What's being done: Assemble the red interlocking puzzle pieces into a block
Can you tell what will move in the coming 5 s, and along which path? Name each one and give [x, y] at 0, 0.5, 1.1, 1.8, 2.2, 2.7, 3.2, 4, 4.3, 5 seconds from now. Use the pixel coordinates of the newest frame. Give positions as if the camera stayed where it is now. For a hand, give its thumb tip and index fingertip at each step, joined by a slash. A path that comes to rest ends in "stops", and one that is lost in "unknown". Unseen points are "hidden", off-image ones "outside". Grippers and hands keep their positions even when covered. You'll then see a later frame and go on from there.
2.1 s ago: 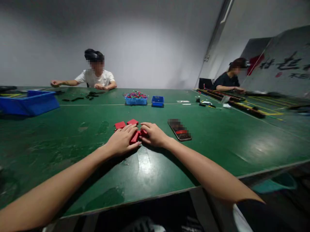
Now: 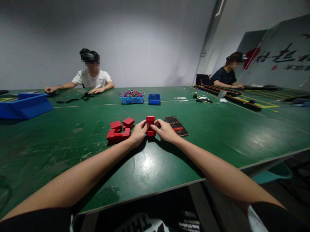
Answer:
red U-shaped notched puzzle piece: [151, 126] [147, 125] [150, 122] [153, 123] [152, 123] [155, 122] [155, 122] [158, 124] [150, 119] [148, 123]
left hand: [153, 122]/[153, 121] [150, 121]/[149, 123] [155, 123]/[151, 122] [158, 127]/[155, 128] [157, 122]/[154, 127] [159, 127]/[155, 122] [158, 131]/[152, 120] [161, 135]/[157, 120] [150, 120]/[147, 117] unknown
right hand: [151, 125]/[154, 127] [150, 127]/[151, 126] [158, 115]/[162, 110] [155, 118]/[155, 114] [155, 120]/[152, 115] [154, 122]/[153, 123] [152, 123]/[152, 121] [164, 113]/[153, 118] [162, 113]/[152, 120] [156, 117]/[155, 123]

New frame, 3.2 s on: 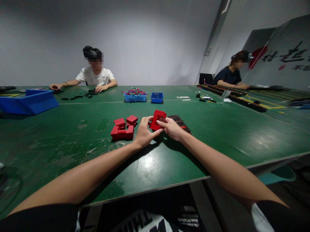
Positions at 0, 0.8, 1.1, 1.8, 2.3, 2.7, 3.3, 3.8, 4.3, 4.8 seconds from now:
red U-shaped notched puzzle piece: [158, 121] [161, 123] [154, 117] [151, 121] [155, 119] [157, 126] stops
left hand: [161, 129]/[155, 118] [164, 133]/[160, 119] [153, 118]/[151, 115] unknown
right hand: [155, 121]/[155, 119] [167, 111]/[156, 117] [165, 112]/[155, 119] [159, 115]/[158, 121] [158, 117]/[158, 122] [155, 124]/[156, 124] [154, 121]/[152, 123] stops

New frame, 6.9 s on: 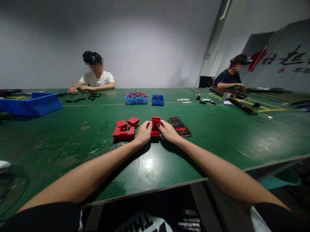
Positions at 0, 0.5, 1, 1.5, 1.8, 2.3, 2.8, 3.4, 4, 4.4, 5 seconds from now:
red U-shaped notched puzzle piece: [155, 127] [156, 127] [156, 126] [159, 129] [158, 130] [157, 132] [155, 132] [155, 135] [154, 137] [155, 139] [156, 133]
small flat red puzzle block: [133, 121] [133, 121] [133, 121] [133, 121] [133, 121] [137, 121] [142, 119] [147, 121] [152, 123] [152, 124] [161, 122]
left hand: [153, 123]/[155, 125] [153, 123]/[155, 125] [155, 122]/[155, 126] [156, 124]/[154, 132] [152, 121]/[148, 125] [144, 121]/[138, 123] [146, 119]/[142, 115] [147, 116]/[146, 118] [151, 118]/[151, 125] [156, 123]/[154, 124] [162, 146]/[159, 118]
right hand: [156, 123]/[155, 126] [156, 123]/[155, 125] [157, 121]/[154, 120] [157, 120]/[157, 122] [156, 121]/[156, 123] [154, 124]/[154, 124] [154, 124]/[153, 124] [151, 129]/[151, 127] [151, 131]/[153, 118] [151, 132]/[151, 126] [155, 124]/[158, 121]

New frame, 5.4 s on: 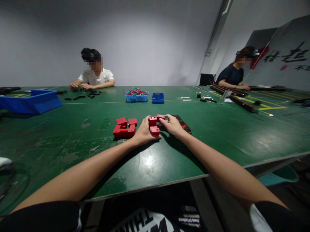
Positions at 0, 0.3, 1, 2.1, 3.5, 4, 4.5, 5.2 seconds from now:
right hand: [160, 118]/[160, 119] [158, 122]/[162, 125] [161, 119]/[161, 120] [162, 123]/[160, 118] [159, 122]/[158, 118] [160, 129]/[158, 118] [161, 112]/[159, 115] [155, 124]/[159, 118]

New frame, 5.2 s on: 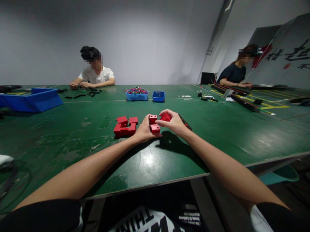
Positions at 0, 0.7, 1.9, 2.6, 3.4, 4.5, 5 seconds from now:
small flat red puzzle block: [165, 117] [160, 118] [162, 118] [161, 119] [157, 120] [159, 121] [160, 121]
right hand: [156, 122]/[160, 117] [158, 120]/[160, 113] [164, 113]/[164, 113] [162, 118]/[162, 115] [155, 126]/[156, 118] [158, 128]/[158, 119] [158, 129]/[158, 119]

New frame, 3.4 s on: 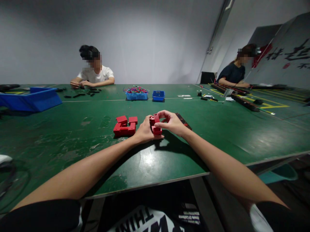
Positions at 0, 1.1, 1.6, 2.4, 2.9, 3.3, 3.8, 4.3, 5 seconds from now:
right hand: [155, 125]/[156, 117] [157, 128]/[158, 118] [158, 128]/[158, 119] [159, 129]/[159, 120] [158, 129]/[160, 121] [160, 130]/[160, 120] [158, 125]/[158, 116] [159, 128]/[158, 118] [159, 129]/[159, 121]

